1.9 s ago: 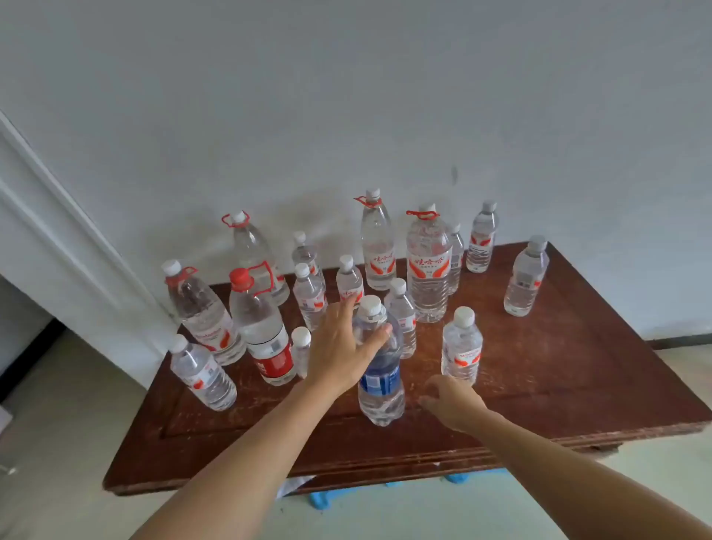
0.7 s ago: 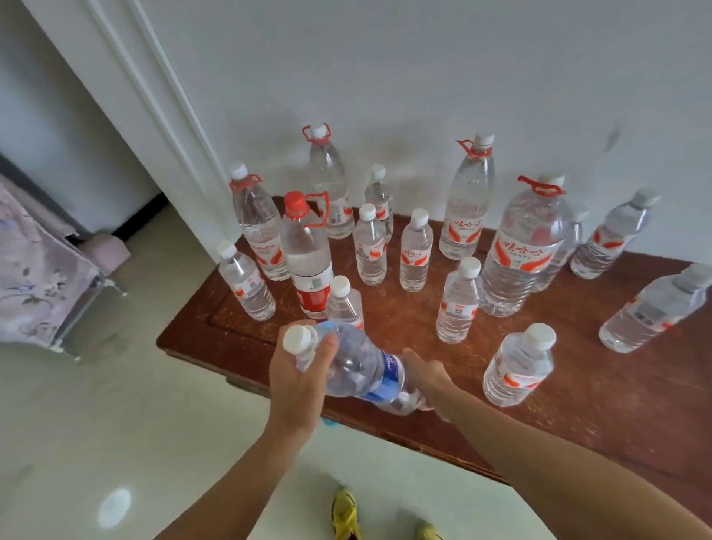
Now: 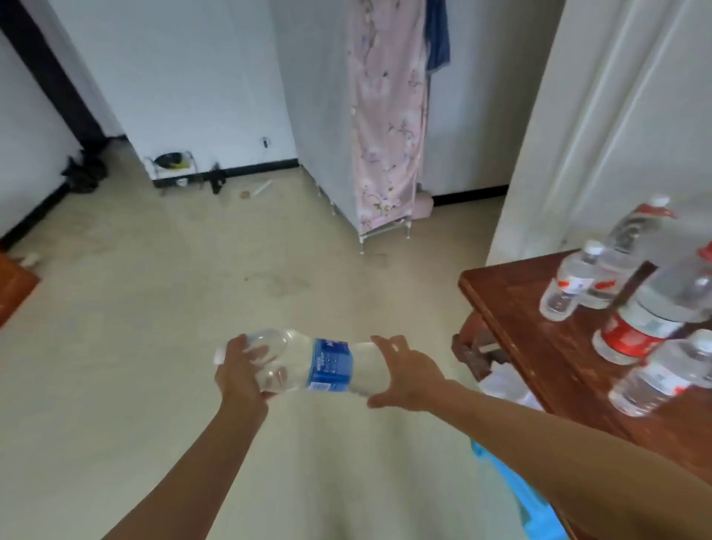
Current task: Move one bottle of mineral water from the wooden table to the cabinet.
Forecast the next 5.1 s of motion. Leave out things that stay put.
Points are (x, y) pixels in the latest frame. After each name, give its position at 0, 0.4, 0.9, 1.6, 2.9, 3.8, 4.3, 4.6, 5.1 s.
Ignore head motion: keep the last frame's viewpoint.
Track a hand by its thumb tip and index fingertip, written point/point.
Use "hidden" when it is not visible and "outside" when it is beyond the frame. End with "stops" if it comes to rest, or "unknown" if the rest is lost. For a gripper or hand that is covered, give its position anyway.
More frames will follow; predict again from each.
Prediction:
blue-label water bottle: (311, 364) (55, 411) outside outside outside outside outside outside outside
left hand: (249, 334)/(259, 341) outside outside outside outside outside outside outside outside
right hand: (366, 408)/(373, 338) (137, 429)/(155, 364) outside/(5, 368) outside outside outside outside outside outside

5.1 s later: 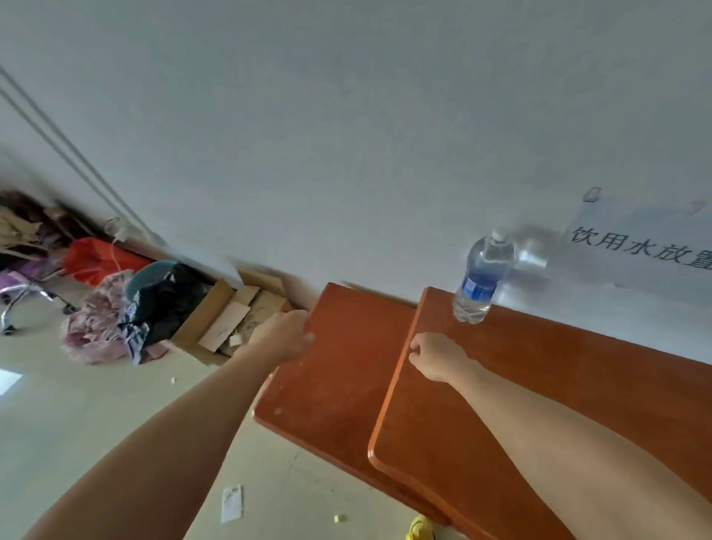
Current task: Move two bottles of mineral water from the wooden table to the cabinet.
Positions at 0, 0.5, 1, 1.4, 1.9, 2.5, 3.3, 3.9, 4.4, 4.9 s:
left hand: (308, 334)/(304, 333) outside unknown
right hand: (411, 353)/(412, 344) outside outside unknown

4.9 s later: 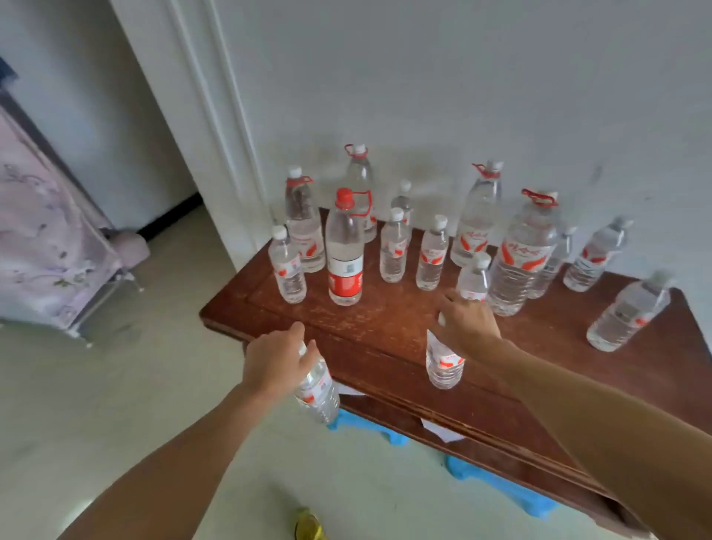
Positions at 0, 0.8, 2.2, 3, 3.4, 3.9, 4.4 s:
small white-capped water bottle: (445, 355) outside hidden hidden hidden hidden hidden
right hand: (431, 315)/(442, 311) outside unknown

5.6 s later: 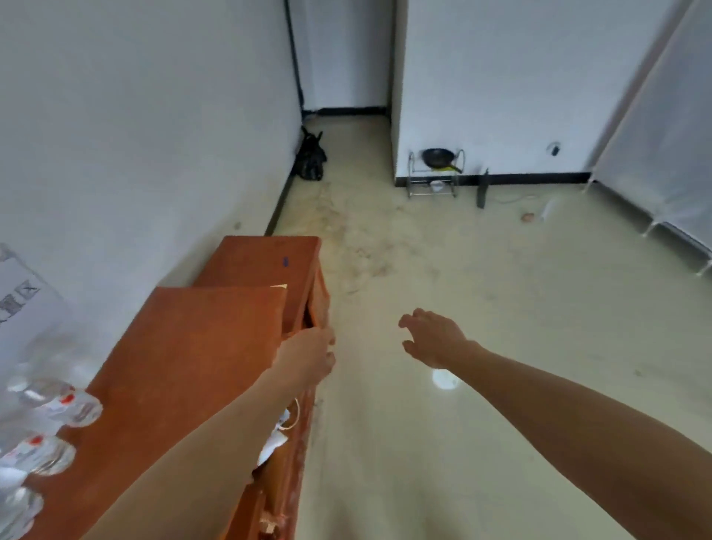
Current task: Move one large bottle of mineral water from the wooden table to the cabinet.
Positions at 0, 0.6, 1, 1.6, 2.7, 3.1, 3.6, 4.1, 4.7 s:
left hand: (332, 349)/(333, 341) outside outside unknown
right hand: (405, 339)/(400, 320) outside outside unknown

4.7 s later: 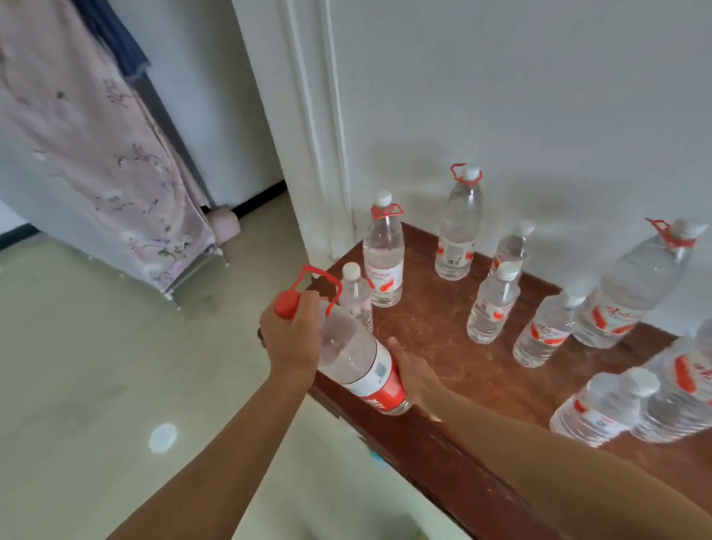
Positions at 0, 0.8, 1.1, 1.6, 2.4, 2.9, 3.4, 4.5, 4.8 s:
large red-capped water bottle: (354, 359) outside outside hidden hidden hidden hidden hidden hidden
right hand: (390, 336)/(381, 355) outside outside unknown

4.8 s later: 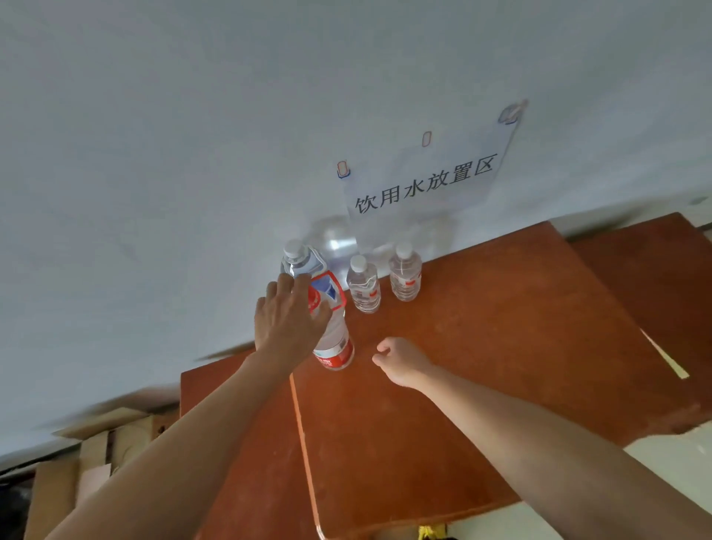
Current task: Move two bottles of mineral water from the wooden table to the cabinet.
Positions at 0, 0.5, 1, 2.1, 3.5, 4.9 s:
large red-capped water bottle: (327, 332) (308, 367) hidden hidden hidden hidden
left hand: (325, 300)/(306, 282) (426, 445)/(427, 423) outside unknown
right hand: (375, 352)/(379, 347) (514, 503)/(524, 481) unknown

